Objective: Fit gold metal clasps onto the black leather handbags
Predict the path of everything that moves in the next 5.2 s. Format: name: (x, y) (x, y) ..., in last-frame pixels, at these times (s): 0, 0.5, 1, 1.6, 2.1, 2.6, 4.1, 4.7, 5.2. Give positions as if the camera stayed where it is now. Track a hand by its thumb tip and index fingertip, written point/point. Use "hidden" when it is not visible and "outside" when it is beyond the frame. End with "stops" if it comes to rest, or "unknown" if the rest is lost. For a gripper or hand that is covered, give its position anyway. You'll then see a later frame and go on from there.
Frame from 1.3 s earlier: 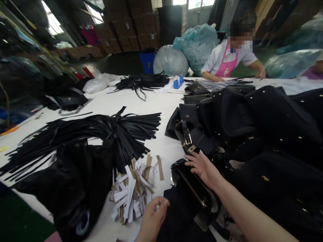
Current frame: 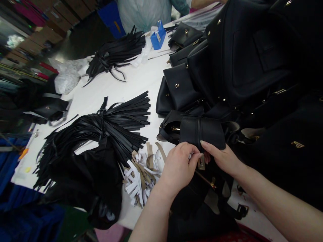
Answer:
small black leather handbag: (194, 132) (196, 132) (194, 132) (195, 133) (194, 133) (192, 136) stops
left hand: (198, 154)/(200, 157) (195, 155)/(197, 158) (183, 152)/(185, 153) (194, 160)/(197, 174) (198, 164)/(199, 173) (193, 170)/(195, 174) (186, 170)/(190, 161) (191, 176)/(194, 166) (189, 170)/(197, 172)
right hand: (201, 142)/(206, 159) (197, 144)/(195, 152) (198, 142)/(191, 149) (200, 139)/(204, 160) (190, 147)/(188, 155) (189, 147)/(185, 154) (190, 145)/(191, 154) (189, 148)/(192, 156) (193, 150)/(194, 162)

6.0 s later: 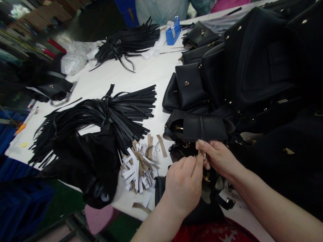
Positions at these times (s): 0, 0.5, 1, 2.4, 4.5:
small black leather handbag: (199, 128) (199, 131) (200, 134) (187, 144) outside
left hand: (199, 164)/(204, 159) (202, 154)/(205, 163) (192, 146)/(196, 149) (115, 233)/(127, 213) (125, 231)/(132, 224)
right hand: (198, 140)/(196, 151) (200, 151)/(197, 153) (211, 168)/(208, 164) (197, 142)/(199, 127) unknown

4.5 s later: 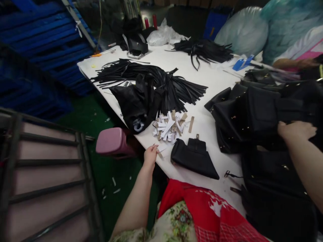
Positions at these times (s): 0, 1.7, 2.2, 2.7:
small black leather handbag: (194, 158) hidden outside (262, 190)
left hand: (158, 144)/(159, 146) (201, 160)/(201, 159) (235, 169)/(236, 162) (249, 195)/(258, 186)

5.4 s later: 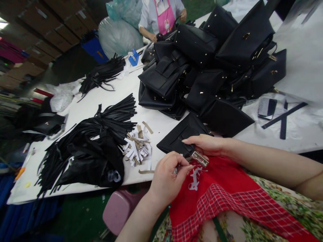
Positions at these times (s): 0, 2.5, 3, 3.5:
small black leather handbag: (183, 137) (187, 133) (187, 121) (169, 13)
left hand: (189, 165)/(187, 169) (189, 155)/(192, 153) unknown
right hand: (181, 142)/(188, 152) (187, 142)/(186, 145) (189, 119)/(182, 133) outside

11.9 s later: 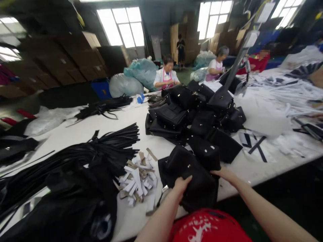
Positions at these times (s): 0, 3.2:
large black leather handbag: (191, 177) (220, 187)
left hand: (194, 177)/(192, 179) (179, 188)/(181, 186)

